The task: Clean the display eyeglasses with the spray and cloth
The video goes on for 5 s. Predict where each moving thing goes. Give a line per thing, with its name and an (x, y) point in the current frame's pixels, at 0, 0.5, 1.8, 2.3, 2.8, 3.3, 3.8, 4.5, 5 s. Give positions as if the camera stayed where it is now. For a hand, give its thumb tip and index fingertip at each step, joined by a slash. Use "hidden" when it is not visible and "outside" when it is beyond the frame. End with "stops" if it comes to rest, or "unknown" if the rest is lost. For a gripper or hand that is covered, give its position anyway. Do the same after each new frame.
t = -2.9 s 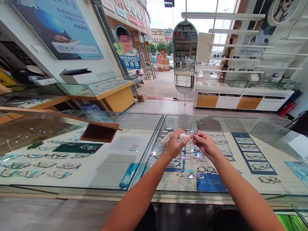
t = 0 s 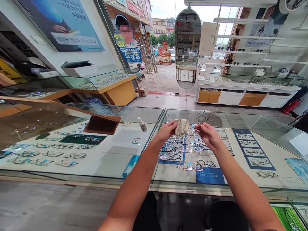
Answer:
beige cleaning cloth: (181, 127) (193, 136) (193, 140) (194, 141) (192, 139) (192, 140) (190, 139) (185, 133) (185, 132)
round dark thin-rimmed eyeglasses: (201, 122) (200, 123) (197, 125) (196, 126) (194, 126) (195, 126) (194, 126) (191, 129) (190, 129)
left hand: (180, 122)/(181, 124) (192, 130)/(195, 132) (197, 140)/(198, 139) (200, 141)/(199, 139) (199, 137)/(196, 137) (195, 132)/(196, 139) (193, 131)/(195, 135) (186, 124)/(185, 131) (184, 123)/(184, 130)
right hand: (201, 125)/(202, 128) (199, 127)/(200, 129) (198, 128)/(198, 129) (197, 127)/(195, 130) (195, 130)/(195, 133) (195, 129)/(198, 131) (194, 132)/(195, 132) (196, 129)/(196, 133) (193, 132)/(194, 136)

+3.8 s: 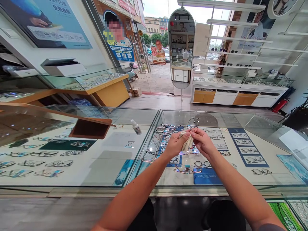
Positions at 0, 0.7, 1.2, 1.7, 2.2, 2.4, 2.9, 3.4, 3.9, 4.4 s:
beige cleaning cloth: (187, 141) (182, 135) (182, 135) (183, 133) (183, 135) (184, 136) (184, 135) (181, 135) stops
round dark thin-rimmed eyeglasses: (191, 128) (188, 130) (187, 131) stops
left hand: (190, 132)/(192, 137) (182, 126)/(182, 133) (181, 125)/(180, 132) (182, 126)/(184, 127) (188, 132)/(188, 129) (188, 133)/(187, 131) (188, 132)/(187, 127) (184, 129)/(184, 126) (188, 133)/(189, 128) (186, 131)/(186, 132)
right hand: (191, 133)/(191, 133) (192, 131)/(192, 134) (189, 134)/(191, 137) (188, 133)/(190, 136) (188, 134)/(190, 137) (188, 134)/(189, 137) (188, 134)/(191, 137) (185, 140)/(188, 142) (189, 136)/(189, 139) (186, 140)/(185, 142)

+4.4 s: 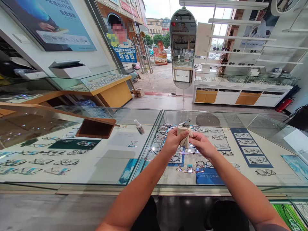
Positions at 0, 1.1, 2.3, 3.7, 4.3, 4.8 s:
beige cleaning cloth: (184, 135) (185, 132) (167, 127) (161, 132) hidden hidden
round dark thin-rimmed eyeglasses: (188, 130) (190, 129) (197, 124) (193, 130) (191, 102) (193, 99)
left hand: (189, 131)/(188, 131) (188, 133)/(189, 131) (169, 125)/(165, 125) (192, 136)/(188, 126) (185, 105)/(169, 96) (188, 105)/(171, 91)
right hand: (188, 139)/(187, 141) (191, 136)/(191, 137) (201, 127)/(200, 129) (195, 135)/(196, 138) (199, 115)/(204, 98) (208, 110)/(214, 91)

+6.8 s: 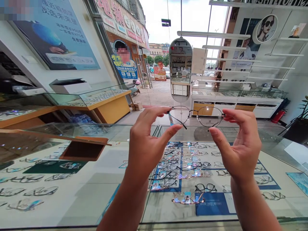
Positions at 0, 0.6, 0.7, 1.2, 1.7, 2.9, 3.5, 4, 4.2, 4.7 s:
round dark thin-rimmed eyeglasses: (194, 116) (197, 113) (197, 113) (196, 112) (195, 111) (191, 110) (193, 114) (195, 115) stops
left hand: (182, 124)/(172, 110) (186, 120)/(176, 106) (186, 119)/(175, 105) (186, 119)/(172, 105) (182, 117)/(170, 102) (183, 116)/(169, 102) (188, 121)/(166, 106) (190, 122)/(169, 105) (190, 120)/(170, 105) (190, 121)/(172, 104)
right hand: (211, 128)/(220, 111) (215, 127)/(224, 107) (215, 126)/(223, 107) (212, 123)/(217, 107) (213, 124)/(216, 109) (210, 129)/(214, 105) (222, 117)/(217, 113) (223, 116)/(219, 112) (223, 116)/(219, 113) (225, 116)/(223, 113)

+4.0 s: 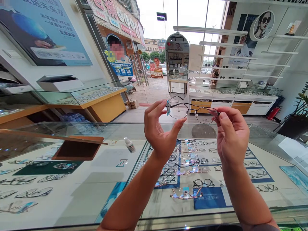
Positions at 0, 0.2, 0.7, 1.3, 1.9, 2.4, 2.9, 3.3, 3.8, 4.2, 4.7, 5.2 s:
round dark thin-rimmed eyeglasses: (192, 112) (193, 112) (194, 112) (194, 112) (194, 112) (194, 114) (191, 113) (194, 113) (193, 129) (194, 131) hidden (187, 165)
left hand: (187, 118)/(166, 102) (187, 117)/(166, 101) (187, 118)/(168, 101) (186, 116)/(168, 100) (186, 117)/(167, 101) (189, 121)/(167, 103) (184, 117)/(165, 103) (182, 117)/(167, 102) (185, 118)/(189, 121) (191, 122)/(192, 127) (201, 128)/(204, 135) (168, 135)/(166, 137)
right hand: (220, 113)/(216, 109) (220, 112)/(216, 109) (222, 112)/(220, 110) (222, 113)/(218, 110) (221, 112)/(218, 110) (219, 112)/(217, 109) (216, 113)/(215, 111) (218, 114)/(215, 111) (194, 133)/(189, 117) (194, 130)/(191, 125) (195, 134)/(199, 132) (189, 165)/(194, 163)

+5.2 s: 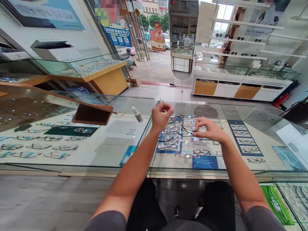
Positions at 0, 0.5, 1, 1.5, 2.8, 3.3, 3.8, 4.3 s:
round dark thin-rimmed eyeglasses: (191, 130) (184, 138) (190, 144) stops
rose-gold thin-framed eyeglasses: (193, 139) (193, 139) (193, 139) (194, 139) (192, 121) (194, 122) (193, 124) (192, 124)
left hand: (172, 109)/(171, 110) (172, 111)/(169, 114) (182, 120)/(180, 123) (186, 142)/(187, 142) (191, 123)/(187, 125) (192, 125)/(189, 127) (191, 128)/(189, 130) (190, 130)/(187, 130)
right hand: (191, 135)/(195, 135) (187, 151)/(191, 152) (190, 135)/(194, 138) (201, 120)/(204, 122) (189, 127)/(193, 128) (192, 124)/(197, 127) (192, 127)/(196, 128) (192, 128)/(196, 129)

